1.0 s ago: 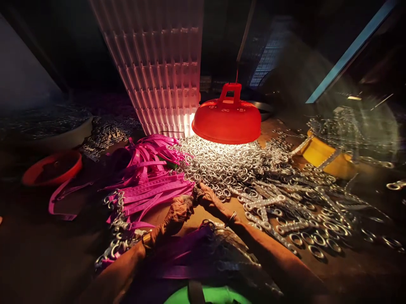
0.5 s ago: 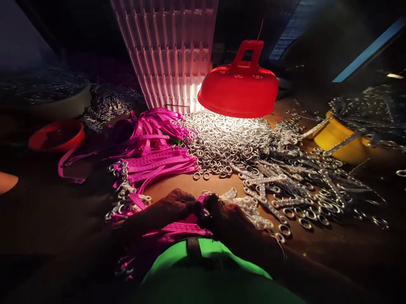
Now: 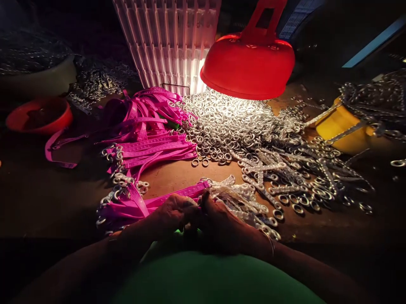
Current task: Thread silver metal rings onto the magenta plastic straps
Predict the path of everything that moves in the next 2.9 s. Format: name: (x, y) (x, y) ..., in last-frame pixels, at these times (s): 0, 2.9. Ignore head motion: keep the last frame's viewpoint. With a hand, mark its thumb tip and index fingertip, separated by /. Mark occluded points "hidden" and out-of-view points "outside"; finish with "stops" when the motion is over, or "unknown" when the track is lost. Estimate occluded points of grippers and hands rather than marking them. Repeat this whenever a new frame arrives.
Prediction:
left hand: (203, 207)/(198, 223) (169, 146)/(175, 141)
right hand: (195, 223)/(199, 217) (278, 175)/(269, 164)

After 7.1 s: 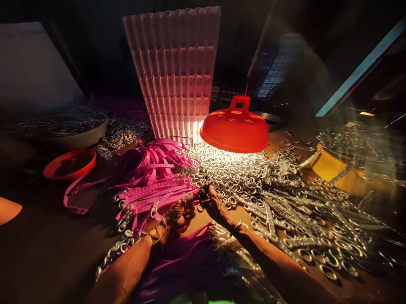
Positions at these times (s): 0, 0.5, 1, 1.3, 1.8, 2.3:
magenta plastic strap: (192, 201) (192, 203) (190, 207) (189, 204) (189, 202) (204, 264)
silver strap with metal ring: (203, 194) (202, 196) (199, 196) (198, 198) (199, 196) (211, 263)
right hand: (202, 193)/(201, 194) (203, 194)/(204, 194) (199, 199)/(201, 195) (198, 198)/(201, 198) (196, 204)/(197, 202) (214, 303)/(211, 293)

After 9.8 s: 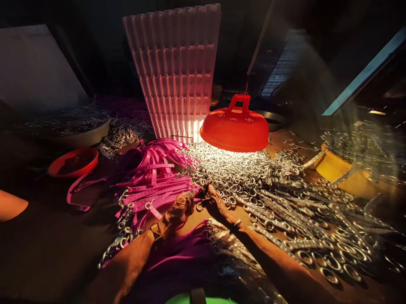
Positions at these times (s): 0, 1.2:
magenta plastic strap: (195, 199) (200, 257)
left hand: (193, 191)/(189, 204) (206, 257)/(199, 280)
right hand: (204, 193)/(202, 195) (214, 282)/(210, 272)

